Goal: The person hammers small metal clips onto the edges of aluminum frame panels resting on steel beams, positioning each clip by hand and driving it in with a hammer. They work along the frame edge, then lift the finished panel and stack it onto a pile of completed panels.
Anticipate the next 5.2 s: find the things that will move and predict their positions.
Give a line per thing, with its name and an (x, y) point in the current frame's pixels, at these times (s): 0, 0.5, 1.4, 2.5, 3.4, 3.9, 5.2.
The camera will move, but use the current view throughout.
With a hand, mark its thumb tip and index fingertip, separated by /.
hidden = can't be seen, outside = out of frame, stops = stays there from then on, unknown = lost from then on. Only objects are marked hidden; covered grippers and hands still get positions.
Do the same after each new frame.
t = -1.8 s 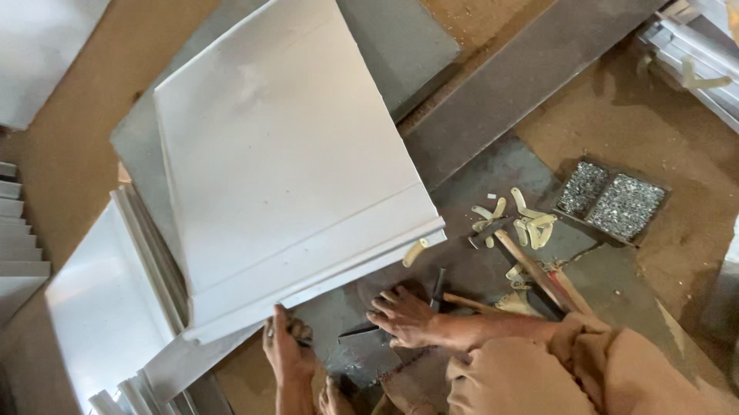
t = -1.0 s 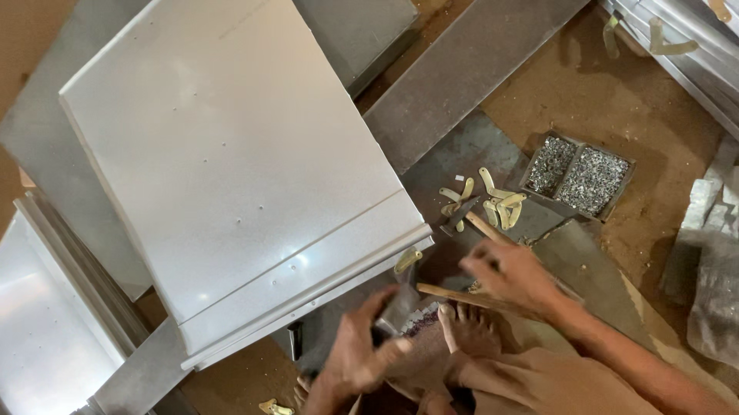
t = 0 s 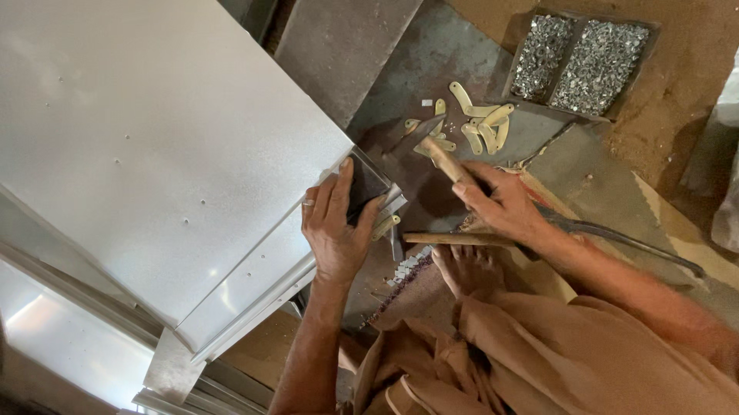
plain aluminum panel with ridged edge: (162, 161) (162, 161) (162, 161) (162, 161) (162, 161) (216, 121) (238, 115)
dark steel block: (365, 182) (360, 179) (275, 64) outside (395, 92) (470, 153) hidden
large hammer with dark wooden handle: (457, 175) (451, 173) (400, 60) outside (400, 56) (524, 210) (467, 223)
left hand: (383, 200)/(347, 162) (373, 197)/(350, 171) (292, 91)/(255, 49) outside (325, 152)/(308, 139) (333, 270)/(322, 258) (370, 196)/(365, 181)
right hand: (456, 189)/(452, 179) (460, 194)/(459, 171) (414, 72)/(400, 33) outside (395, 113)/(395, 66) (474, 196)/(472, 144) (483, 221)/(487, 193)

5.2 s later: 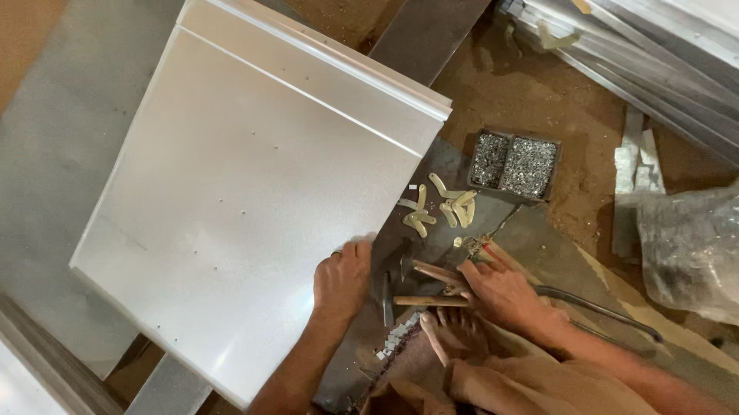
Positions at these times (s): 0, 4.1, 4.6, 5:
aluminum panel with central rib: hidden outside outside (143, 259)
large hammer with dark wooden handle: (448, 278) (464, 227) stops
left hand: (362, 269)/(358, 255) (270, 372)/(247, 379) (310, 381)/(301, 382) (249, 263)/(265, 254)
right hand: (465, 294)/(466, 268) (458, 270)/(462, 258) (464, 284)/(460, 268) (464, 224)/(448, 209)

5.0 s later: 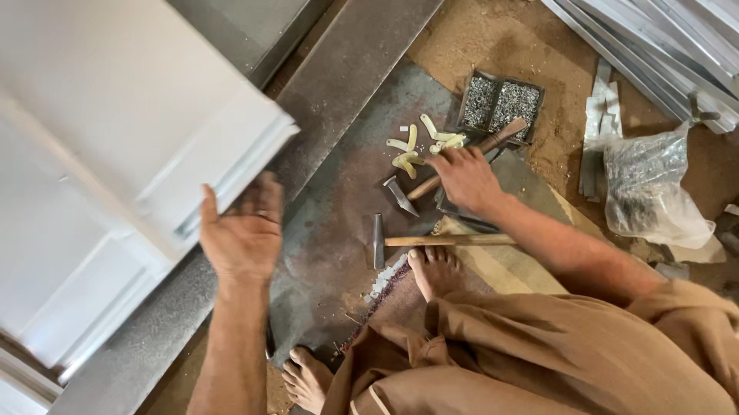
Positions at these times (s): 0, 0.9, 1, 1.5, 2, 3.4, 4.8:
aluminum panel with central rib: (110, 173) (91, 127) (81, 132) (113, 159) stops
curved brass clip: hidden (398, 159) (396, 163) (371, 203) (326, 180) (320, 143) (281, 125)
left hand: (225, 204)/(240, 197) (234, 179)/(221, 188) (230, 186)/(218, 192) (362, 216)/(364, 212) (320, 205)/(329, 196) (309, 173)/(312, 170) (275, 155)/(281, 153)
right hand: (445, 172)/(430, 158) (418, 162)/(416, 163) (414, 167)/(412, 168) (393, 211)/(386, 195) (507, 101)/(509, 91) (489, 107)/(495, 98) (327, 151)/(330, 135)

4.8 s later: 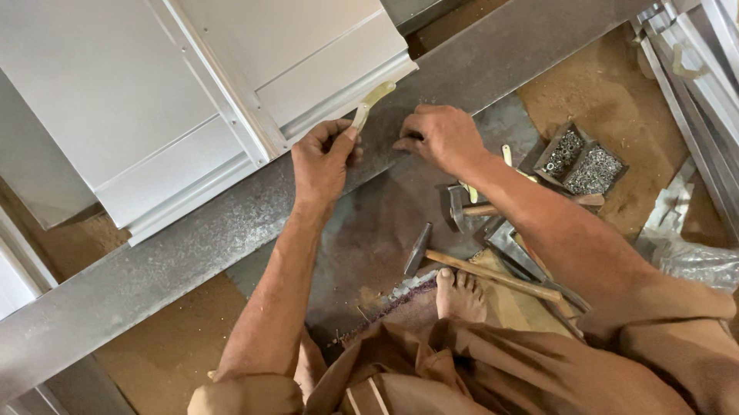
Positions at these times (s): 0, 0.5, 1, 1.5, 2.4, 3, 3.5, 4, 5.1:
aluminum panel with central rib: (202, 75) (202, 75) (202, 75) (202, 75) (202, 75) (206, 52) (203, 59) (196, 64) (225, 92)
small hammer with light wooden handle: (479, 272) (479, 272) (479, 272) (479, 272) (479, 272) (479, 272) (479, 272) (479, 272) (466, 257)
steel punch: (271, 291) (271, 291) (271, 291) (271, 291) (271, 291) (271, 291) (271, 291) (271, 291) (319, 237)
curved brass clip: (369, 104) (432, 120) (424, 130) (423, 131) (417, 100) (417, 64) (426, 52) (425, 54) (419, 85)
left hand: (353, 130)/(357, 130) (379, 135)/(379, 125) (372, 156)/(373, 148) (372, 156)/(372, 147) (397, 119)/(392, 117) (346, 127)/(344, 117) (343, 131)/(341, 121) (343, 128)/(341, 122) (325, 248)/(313, 244)
right hand: (400, 145)/(409, 131) (455, 107)/(453, 110) (450, 115)/(448, 117) (449, 115)/(446, 117) (435, 109)/(432, 96) (432, 83)/(425, 74) (427, 84)/(422, 70) (425, 83)/(423, 72) (492, 268)/(494, 250)

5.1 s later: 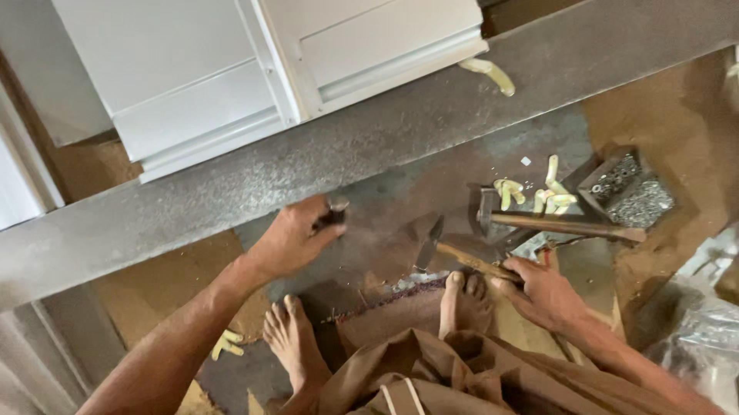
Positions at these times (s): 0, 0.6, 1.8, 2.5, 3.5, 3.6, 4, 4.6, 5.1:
small hammer with light wooden handle: (479, 264) (526, 95) (549, 89) (554, 104) (486, 247) stops
steel punch: (334, 212) (421, 8) (453, 28) (465, 45) hidden hidden hidden outside outside
left hand: (337, 225)/(325, 217) (441, 29)/(428, 22) (464, 55)/(455, 40) (464, 69)/(462, 48) unknown
right hand: (501, 280)/(508, 262) (546, 155)/(557, 114) (564, 149)/(583, 109) (568, 147)/(561, 128) (421, 287)/(407, 271) (414, 285)/(406, 267) (415, 259)/(427, 256) (494, 157)/(491, 156) (471, 72)/(464, 64)

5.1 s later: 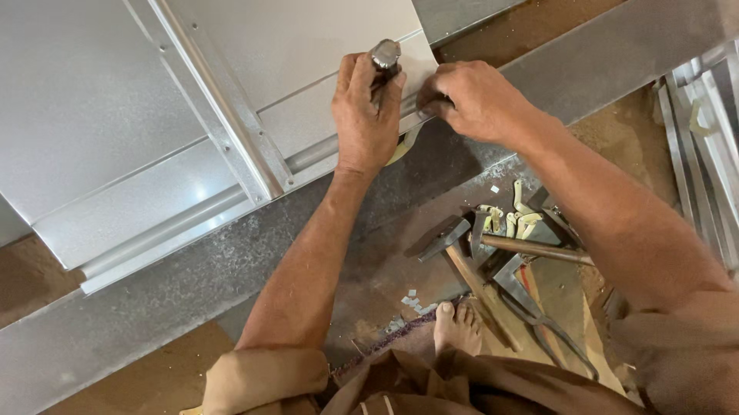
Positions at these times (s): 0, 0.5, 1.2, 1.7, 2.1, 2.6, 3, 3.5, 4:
small hammer with light wooden handle: (473, 282) (473, 282) (473, 282) (473, 282) (473, 282) (473, 282) (470, 272) (608, 198) (521, 142)
steel punch: (383, 62) (389, 66) (384, 66) (381, 66) (387, 68) (410, 87) (411, 91) (417, 91) (424, 92)
left hand: (398, 75)/(388, 58) (408, 79)/(400, 54) (402, 79)/(394, 55) (400, 79)/(391, 54) (405, 79)/(397, 57) (424, 102)/(416, 82) (424, 108)/(414, 93) (425, 107)/(417, 88) (422, 109)/(419, 85)
right hand: (433, 110)/(425, 103) (430, 109)/(423, 100) (431, 108)/(422, 103) (428, 111)/(421, 103) (428, 104)/(422, 93) (461, 236)/(480, 233) (467, 281)/(477, 273) (565, 208)/(569, 195) (509, 157)/(510, 168)

